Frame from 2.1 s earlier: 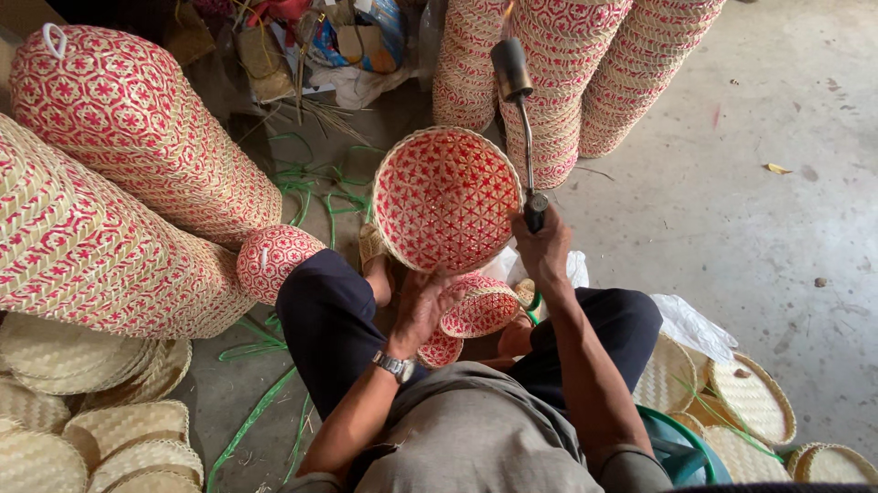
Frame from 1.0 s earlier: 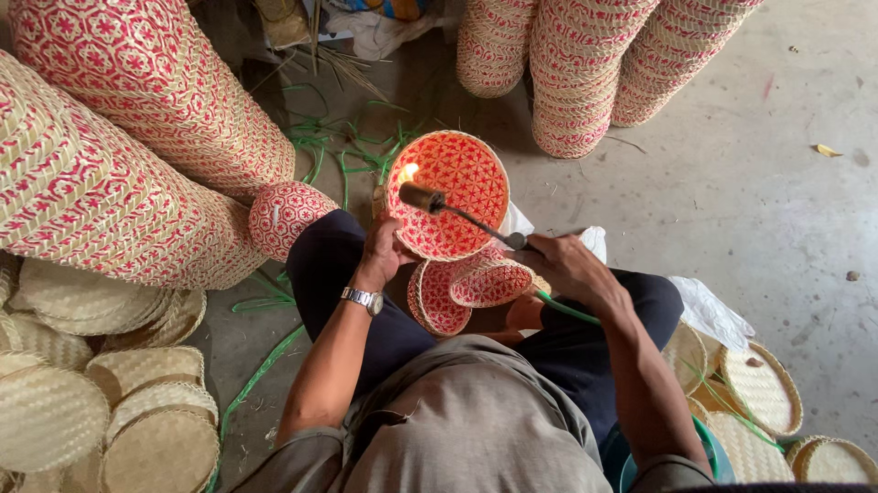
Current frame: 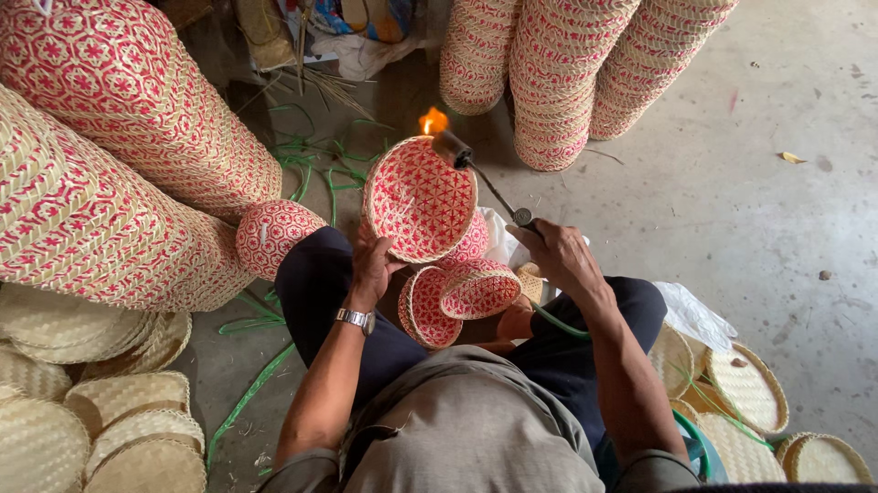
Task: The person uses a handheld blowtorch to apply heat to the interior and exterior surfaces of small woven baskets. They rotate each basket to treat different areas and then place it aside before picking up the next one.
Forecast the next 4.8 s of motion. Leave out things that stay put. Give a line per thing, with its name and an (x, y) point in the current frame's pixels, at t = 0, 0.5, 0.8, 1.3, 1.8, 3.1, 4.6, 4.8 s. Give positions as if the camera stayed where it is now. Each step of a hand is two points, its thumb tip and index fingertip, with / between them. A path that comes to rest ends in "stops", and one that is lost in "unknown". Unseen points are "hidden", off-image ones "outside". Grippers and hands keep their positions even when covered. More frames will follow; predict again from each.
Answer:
gas blowtorch with green hose: (494, 190) (507, 175) (512, 174) (521, 189) (512, 196) (470, 209) (535, 143) (527, 140)
red-patterned woven dome basket: (421, 200) (405, 182) (402, 174) (391, 161) (370, 135) (431, 153) (462, 218) (460, 222)
left hand: (392, 235)/(388, 214) (377, 227)/(371, 197) (372, 225)/(368, 197) (374, 218)/(376, 199) (367, 204)/(370, 196) (407, 213)/(400, 199) (395, 221)/(398, 213) (449, 273)/(427, 228)
right hand: (513, 232)/(526, 240) (533, 220)/(547, 244) (539, 221)/(552, 247) (542, 226)/(554, 253) (540, 243)/(555, 269) (505, 245)/(515, 252) (523, 215)/(545, 226) (521, 213)/(540, 222)

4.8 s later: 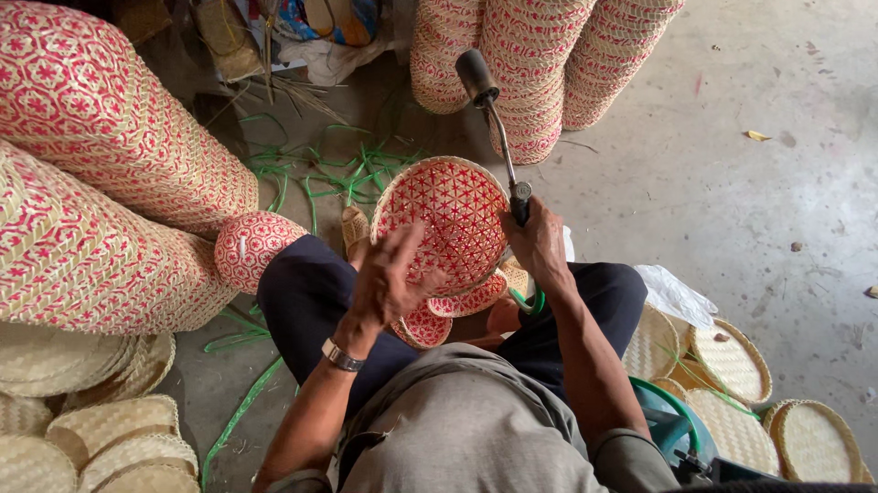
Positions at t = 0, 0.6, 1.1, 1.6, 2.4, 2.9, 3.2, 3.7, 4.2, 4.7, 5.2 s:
gas blowtorch with green hose: (503, 141) (482, 220) (512, 195) (514, 191) (491, 197) (502, 190) (511, 181) (490, 159) (470, 194) (477, 210) (507, 188)
red-patterned woven dome basket: (443, 226) (372, 176) (354, 180) (337, 166) (330, 139) (327, 135) (336, 139) (366, 165) (343, 156) (333, 148) (340, 137)
left hand: (434, 277)/(410, 234) (336, 197)/(343, 201) (282, 199)/(286, 195) (260, 205)/(276, 180) (275, 183)/(286, 162) (274, 177)/(279, 172) (272, 180)/(283, 176) (320, 188)/(331, 188) (309, 179)/(314, 164) (284, 180)/(289, 164) (282, 175)/(288, 167)
right hand: (502, 213)/(521, 221) (533, 251)/(527, 250) (546, 239)/(564, 259) (550, 236)/(566, 257) (529, 250)/(535, 261) (538, 237)/(542, 245) (542, 226)/(555, 246) (525, 209)/(549, 228) (510, 238)/(530, 242) (516, 245)/(524, 254) (538, 226)/(549, 244)

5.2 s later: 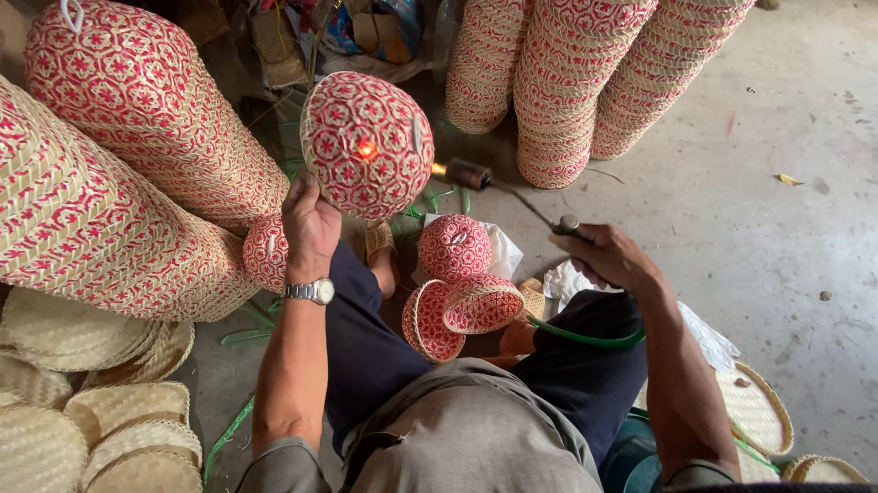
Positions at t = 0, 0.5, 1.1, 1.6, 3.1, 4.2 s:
gas blowtorch with green hose: (525, 203) (501, 209) (543, 171) (523, 207) (475, 173) (474, 168)
red-patterned woven dome basket: (368, 145) (381, 156) (393, 177) (367, 142) (238, 240) (246, 211)
left hand: (310, 177)/(317, 171) (340, 174)/(347, 166) (340, 192)/(351, 186) (319, 183)/(320, 167) (228, 277)/(224, 276) (270, 225)/(244, 204)
right hand: (554, 241)/(564, 259) (539, 253)/(551, 257) (574, 207)/(593, 231) (558, 240)/(572, 258) (495, 222)/(496, 222) (487, 215)/(490, 219)

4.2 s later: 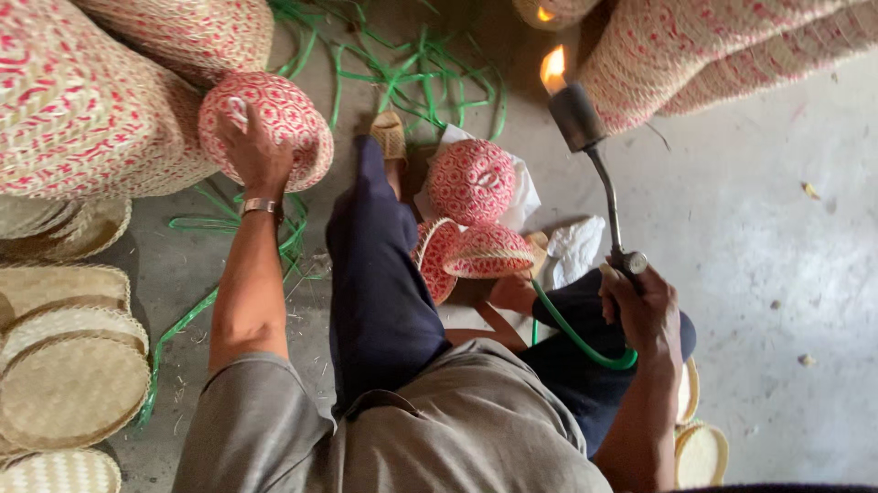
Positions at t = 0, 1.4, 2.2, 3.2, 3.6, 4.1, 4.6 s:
gas blowtorch with green hose: (610, 194) (669, 242) (624, 274) (685, 281) (682, 283) (662, 276) (636, 274)
red-patterned woven dome basket: (268, 130) (331, 195) stops
red-patterned woven dome basket: (488, 252) (502, 126) (460, 65) (440, 108) (421, 66) (436, 41) (450, 43)
left hand: (290, 137)/(255, 98) (518, 147)/(521, 153) (402, 100)/(420, 99) (363, 81)/(395, 95) (343, 98)/(391, 64) (373, 103)/(414, 73) (364, 99)/(401, 61)
right hand: (607, 268)/(604, 268) (660, 309)/(651, 329) (644, 339)/(640, 354) (706, 350)/(695, 367) (703, 353)/(690, 368) (686, 339)/(671, 351) (667, 341)/(649, 342)

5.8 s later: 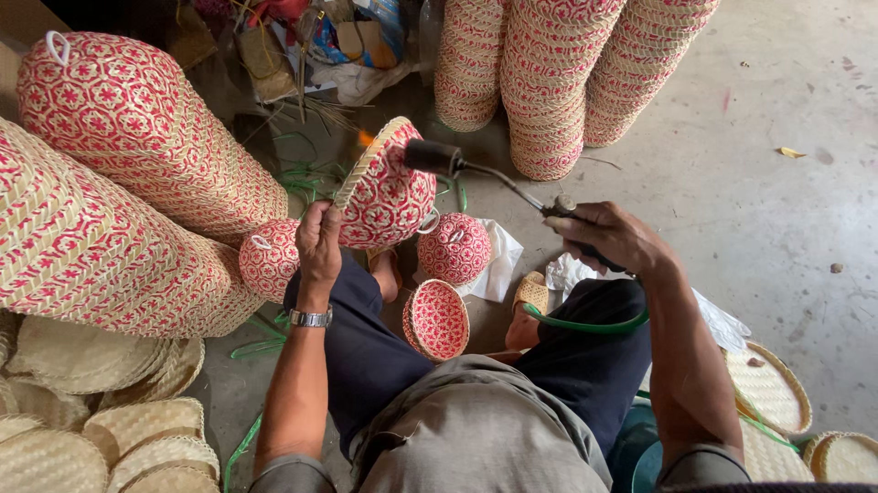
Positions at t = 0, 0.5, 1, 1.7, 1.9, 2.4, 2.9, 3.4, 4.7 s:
gas blowtorch with green hose: (505, 181) (517, 192) (514, 166) (461, 152) (522, 130) (520, 154) (478, 168) (480, 198) (472, 194)
red-patterned woven dome basket: (384, 185) (345, 163) (354, 164) (411, 173) (424, 177) (461, 242) (450, 269) (417, 207) (380, 167)
left hand: (336, 213)/(343, 213) (378, 233)/(371, 229) (380, 244)/(381, 233) (426, 255)/(432, 242) (453, 262)/(453, 245) (415, 227)/(392, 198) (399, 269)/(406, 260) (389, 245)/(389, 231) (372, 224)/(360, 211)
right hand: (555, 227)/(566, 249) (558, 231)/(578, 257) (548, 208)/(561, 231) (498, 199)/(515, 212) (502, 203)/(525, 219) (521, 219)/(538, 228) (501, 230)/(524, 231) (498, 243)/(517, 247) (497, 243)/(518, 248)

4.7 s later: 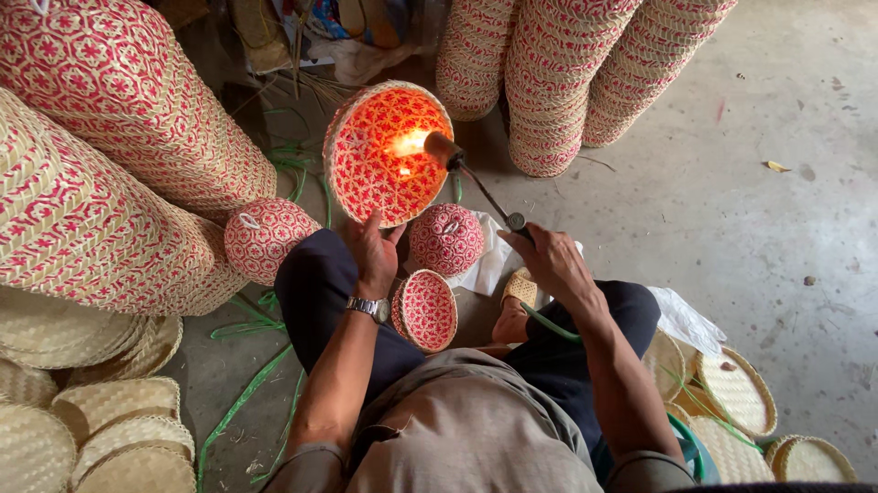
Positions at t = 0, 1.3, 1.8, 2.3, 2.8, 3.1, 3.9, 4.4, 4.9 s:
gas blowtorch with green hose: (483, 189) (486, 220) (505, 192) (494, 184) (515, 161) (507, 127) (489, 172) (530, 200) (489, 169)
red-patterned woven dome basket: (388, 153) (350, 141) (374, 159) (413, 179) (430, 182) (447, 208) (468, 228) (399, 151) (363, 139)
left hand: (376, 211)/(364, 197) (351, 199)/(351, 200) (354, 209)/(342, 206) (383, 225)/(387, 208) (396, 218)/(396, 208) (430, 255)/(388, 226) (422, 241)/(431, 245) (347, 175)/(347, 181) (343, 172)/(341, 173)
right hand: (506, 242)/(525, 247) (519, 260)/(529, 258) (532, 236)/(548, 251) (515, 225)/(532, 231) (525, 223)/(540, 230) (489, 203)/(501, 213) (490, 250)/(509, 243) (555, 259)/(568, 270) (515, 228)/(533, 232)

